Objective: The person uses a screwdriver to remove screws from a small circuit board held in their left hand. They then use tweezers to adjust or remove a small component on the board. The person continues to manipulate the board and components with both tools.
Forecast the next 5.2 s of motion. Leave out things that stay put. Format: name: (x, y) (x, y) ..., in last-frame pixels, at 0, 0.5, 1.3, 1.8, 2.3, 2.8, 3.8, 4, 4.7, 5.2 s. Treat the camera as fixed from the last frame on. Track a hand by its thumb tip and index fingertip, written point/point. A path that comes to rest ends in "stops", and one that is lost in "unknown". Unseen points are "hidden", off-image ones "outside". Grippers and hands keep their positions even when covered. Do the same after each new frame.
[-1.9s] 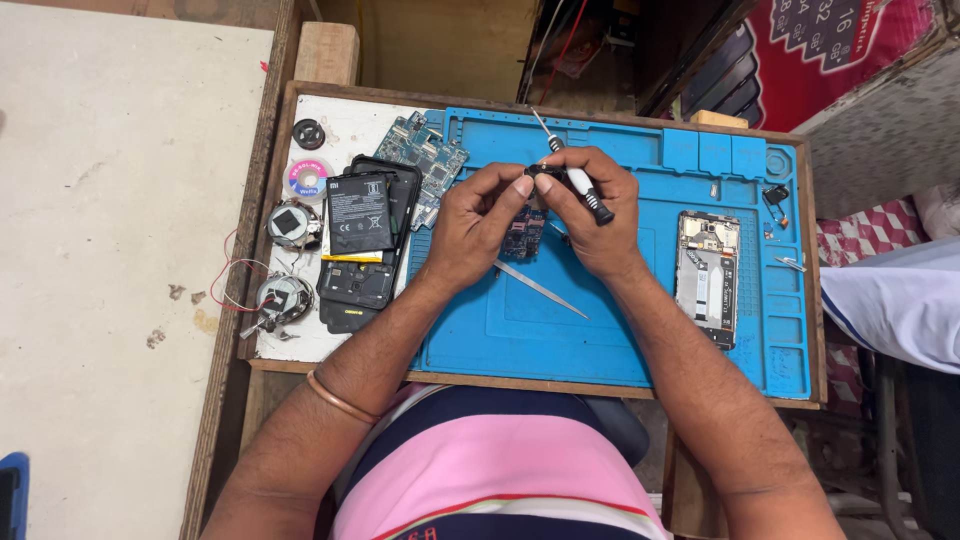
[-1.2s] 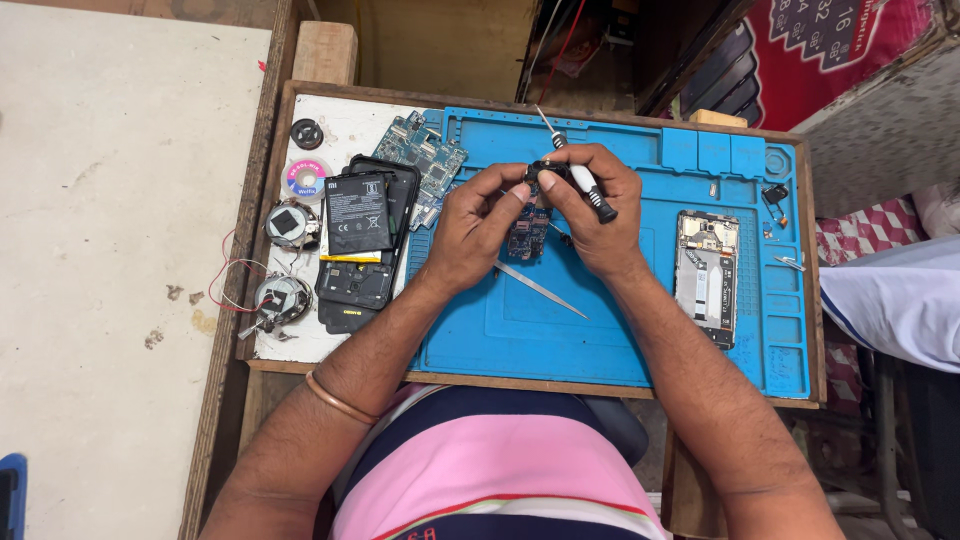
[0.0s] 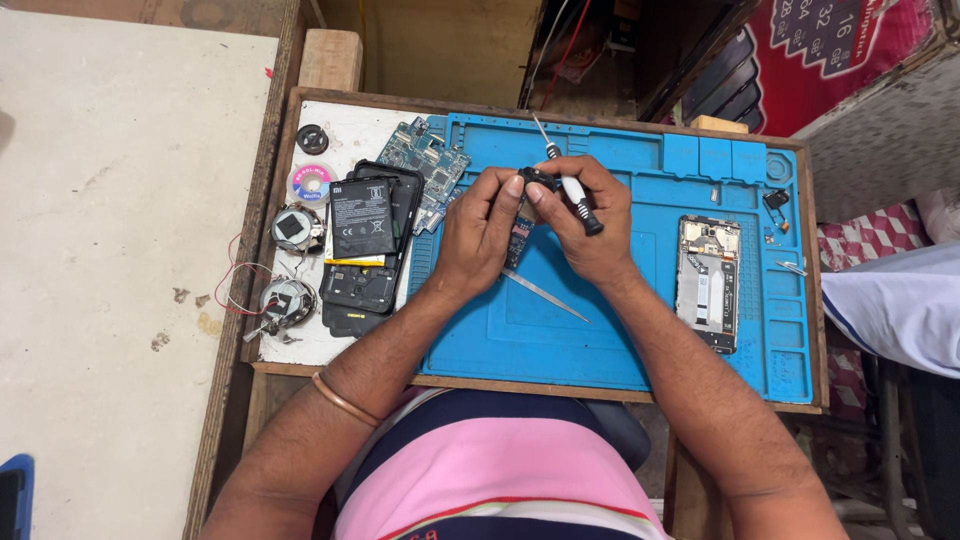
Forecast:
narrow phone circuit board with black top: (522, 222) (522, 221) (529, 223) (528, 222) (527, 223) (526, 223) (517, 212) (520, 212) (539, 211) (538, 212)
left hand: (516, 184)/(527, 188) (510, 184)/(531, 188) (516, 195)/(535, 185) (513, 189)/(536, 183) (517, 190)/(537, 186) (517, 189)/(537, 186) (497, 174)/(525, 179) (497, 173)/(526, 176) (530, 196)/(536, 176) (532, 195)/(538, 178)
right hand: (534, 192)/(540, 173) (534, 196)/(539, 177) (539, 191)/(547, 173) (542, 191)/(548, 171) (540, 192)/(544, 173) (538, 193)/(543, 175) (544, 180)/(543, 167) (547, 177)/(546, 167) (556, 171)/(542, 163) (553, 172)/(539, 161)

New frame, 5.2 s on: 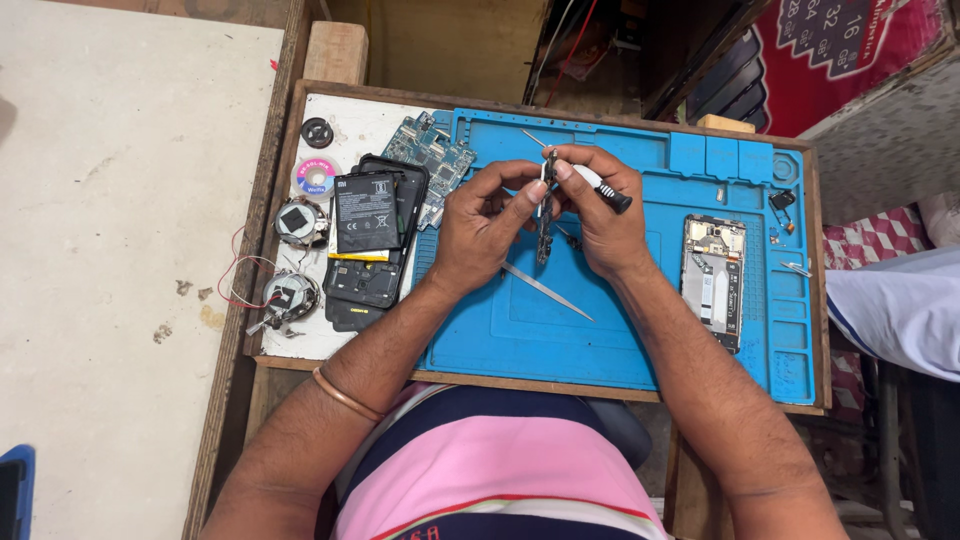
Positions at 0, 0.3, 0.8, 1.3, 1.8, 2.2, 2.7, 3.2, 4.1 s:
left hand: (539, 190)/(545, 173) (531, 183)/(541, 169) (518, 174)/(535, 159) (535, 192)/(537, 163) (535, 194)/(536, 166) (537, 195)/(539, 168) (536, 192)/(536, 166) (521, 168)/(537, 172) (514, 168)/(527, 174)
right hand: (560, 166)/(546, 156) (563, 165)/(553, 155) (564, 165)/(558, 154) (563, 162)/(560, 161) (566, 160)/(562, 161) (567, 162)/(563, 162) (564, 161)/(561, 160) (560, 161)/(557, 158) (546, 176)/(537, 185)

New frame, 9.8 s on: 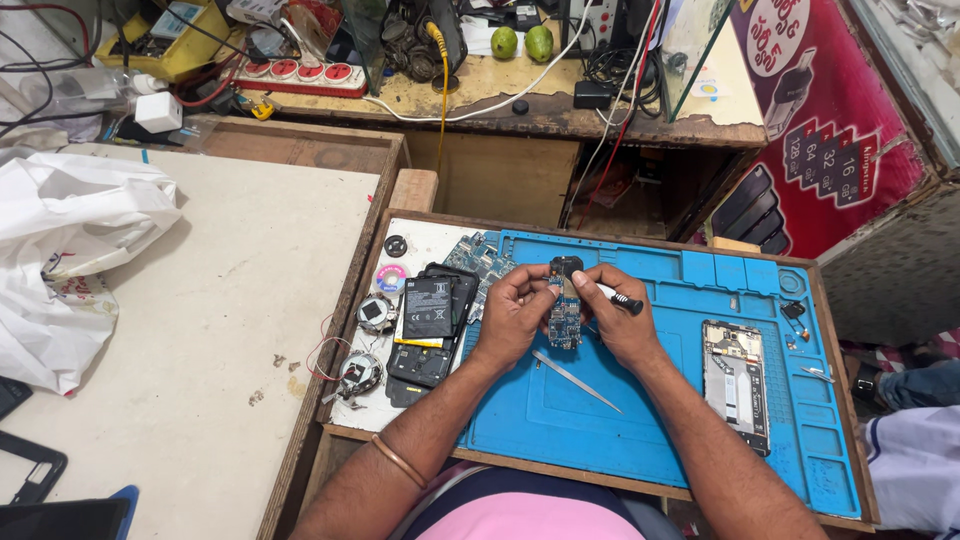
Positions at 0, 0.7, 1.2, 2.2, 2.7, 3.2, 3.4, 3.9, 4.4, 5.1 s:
narrow phone circuit board with black top: (566, 303) (566, 303) (568, 301) (530, 265) (539, 268) (530, 266) (533, 266) (529, 271) (557, 292) (562, 295)
black and white screwdriver: (605, 291) (607, 290) (608, 289) (599, 300) (609, 295) (619, 294) (613, 295) (610, 297) (619, 276) (607, 284)
left hand: (554, 289)/(558, 272) (557, 290)/(561, 273) (558, 290)/(561, 273) (518, 259)/(514, 244) (528, 263)/(525, 246) (518, 260)/(515, 245) (520, 261)/(517, 246) (519, 262)/(515, 247) (548, 280)/(551, 263) (552, 283)/(556, 264)
right hand: (578, 278)/(573, 295) (579, 276)/(572, 293) (580, 277)/(572, 292) (581, 294)/(570, 287) (590, 288)/(579, 286) (598, 284)/(587, 281) (592, 287)/(583, 283) (588, 291)/(578, 288) (598, 267)/(587, 261) (583, 276)/(573, 280)

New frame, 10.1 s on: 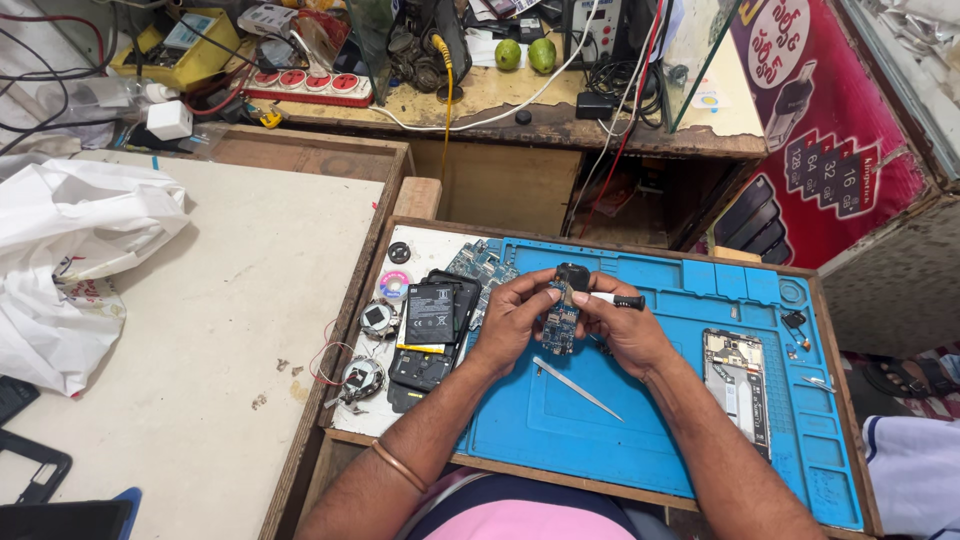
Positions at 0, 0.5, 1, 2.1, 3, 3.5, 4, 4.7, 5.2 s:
narrow phone circuit board with black top: (564, 309) (564, 308) (564, 308) (537, 282) (545, 290) (560, 298) stops
black and white screwdriver: (603, 297) (603, 298) (604, 298) (607, 310) (643, 282) (599, 295) stops
left hand: (554, 292)/(564, 274) (553, 291)/(563, 274) (554, 291)/(564, 274) (523, 272)/(520, 254) (534, 279)/(536, 258) (550, 286)/(555, 263) stops
right hand: (576, 293)/(569, 295) (580, 289)/(570, 296) (581, 287)/(572, 297) (586, 306)/(581, 285) (623, 274)/(612, 269) (574, 289)/(565, 293) stops

